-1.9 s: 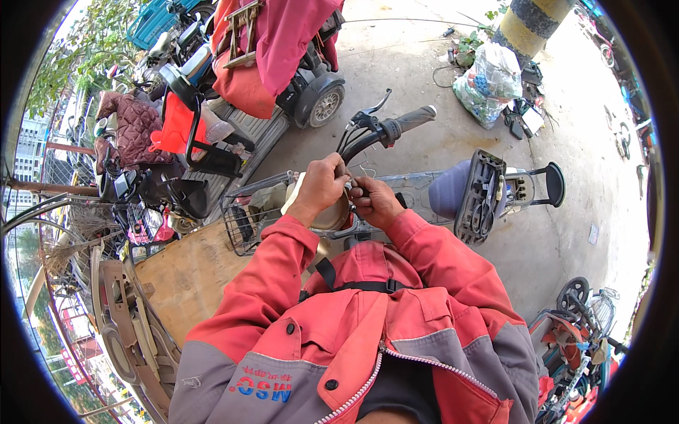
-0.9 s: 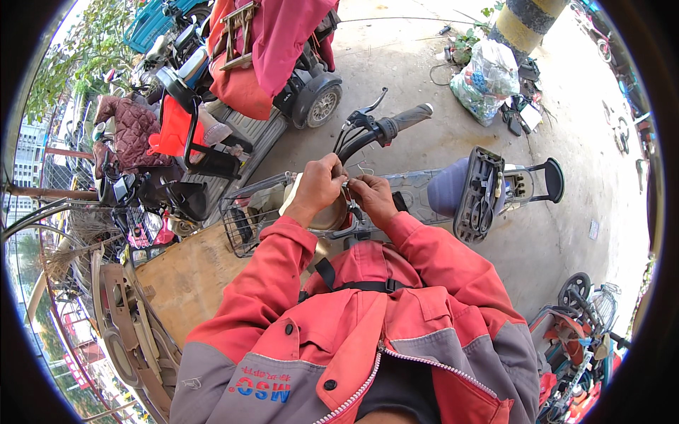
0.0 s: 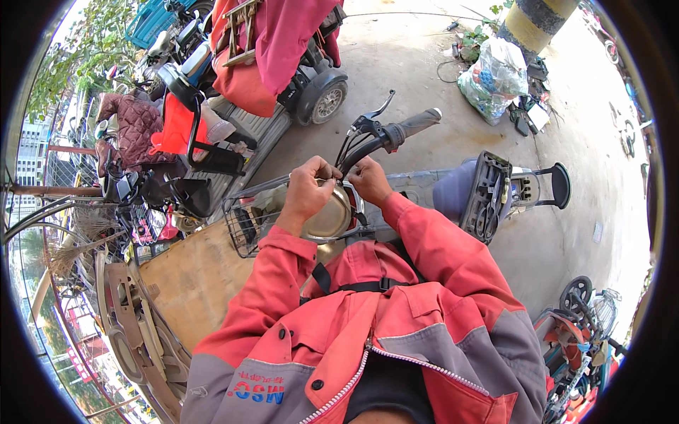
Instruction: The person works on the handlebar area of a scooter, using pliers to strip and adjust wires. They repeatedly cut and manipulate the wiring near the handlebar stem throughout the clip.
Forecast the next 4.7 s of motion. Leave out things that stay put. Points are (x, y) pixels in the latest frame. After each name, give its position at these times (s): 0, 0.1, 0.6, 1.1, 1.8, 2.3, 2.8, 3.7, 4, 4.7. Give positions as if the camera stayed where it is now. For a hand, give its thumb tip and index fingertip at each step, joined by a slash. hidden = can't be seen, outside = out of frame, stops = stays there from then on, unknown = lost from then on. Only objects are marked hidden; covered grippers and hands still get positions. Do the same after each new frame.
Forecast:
thin black cable: (348, 152) (348, 151) (347, 152) (355, 162) (358, 166) (359, 146) (355, 145) stops
left hand: (331, 180)/(325, 179) (330, 179)/(325, 177) (322, 173)/(322, 172) (322, 171)/(322, 168) (322, 171)/(324, 167) (322, 171)/(325, 168) (333, 164)/(332, 164) (343, 155)/(341, 152) (339, 154)/(337, 151) (350, 158)/(344, 157)
right hand: (351, 175)/(346, 165) (349, 174)/(346, 168) (347, 180)/(345, 175) (357, 179)/(360, 176) (366, 181)/(368, 177) (361, 165)/(361, 158) (358, 160)/(357, 156) (352, 164)/(350, 162) (352, 162)/(349, 159) (359, 167)/(358, 158)

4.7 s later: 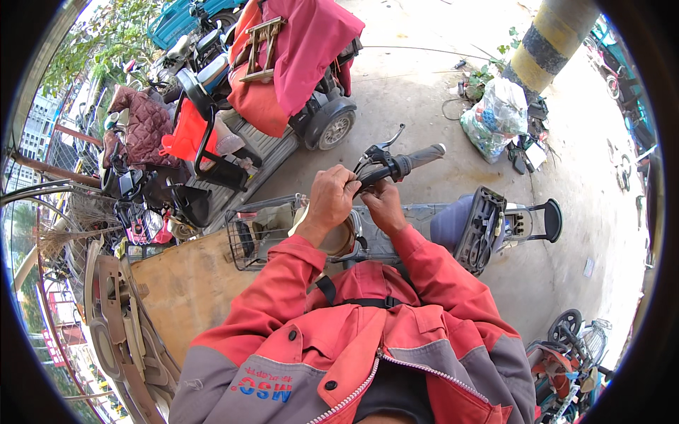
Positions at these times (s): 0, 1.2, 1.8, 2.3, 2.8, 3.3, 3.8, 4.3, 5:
thin black cable: (364, 167) (381, 196) (432, 185) (434, 185) (438, 182) (433, 193) (424, 205) stops
left hand: (359, 184)/(354, 182) (365, 195)/(367, 183) (409, 238)/(409, 232) (393, 220)/(399, 220) (397, 235)/(400, 229) (389, 229)/(393, 229) stops
right hand: (365, 193)/(364, 185) (426, 168)/(424, 173) (414, 245)/(405, 226) (411, 217)/(405, 225) (421, 211)/(412, 223) (405, 226)/(402, 237) (430, 242)/(429, 241) (468, 249)/(477, 252) (469, 260)/(475, 262)

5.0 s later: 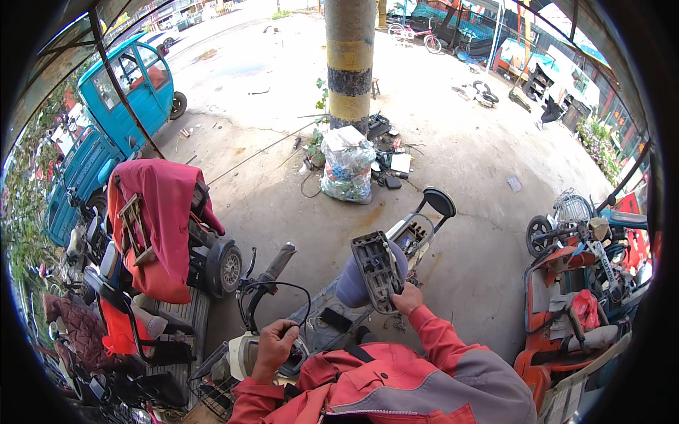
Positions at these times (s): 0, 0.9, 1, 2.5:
thin black cable: (308, 294) (305, 277) (305, 277) (306, 294)
large black scissors: (394, 277) (322, 343) (322, 343) (314, 338)
right hand: (392, 294)/(400, 290) (351, 359)/(344, 352) (351, 359)/(345, 353) (333, 352)/(336, 352)

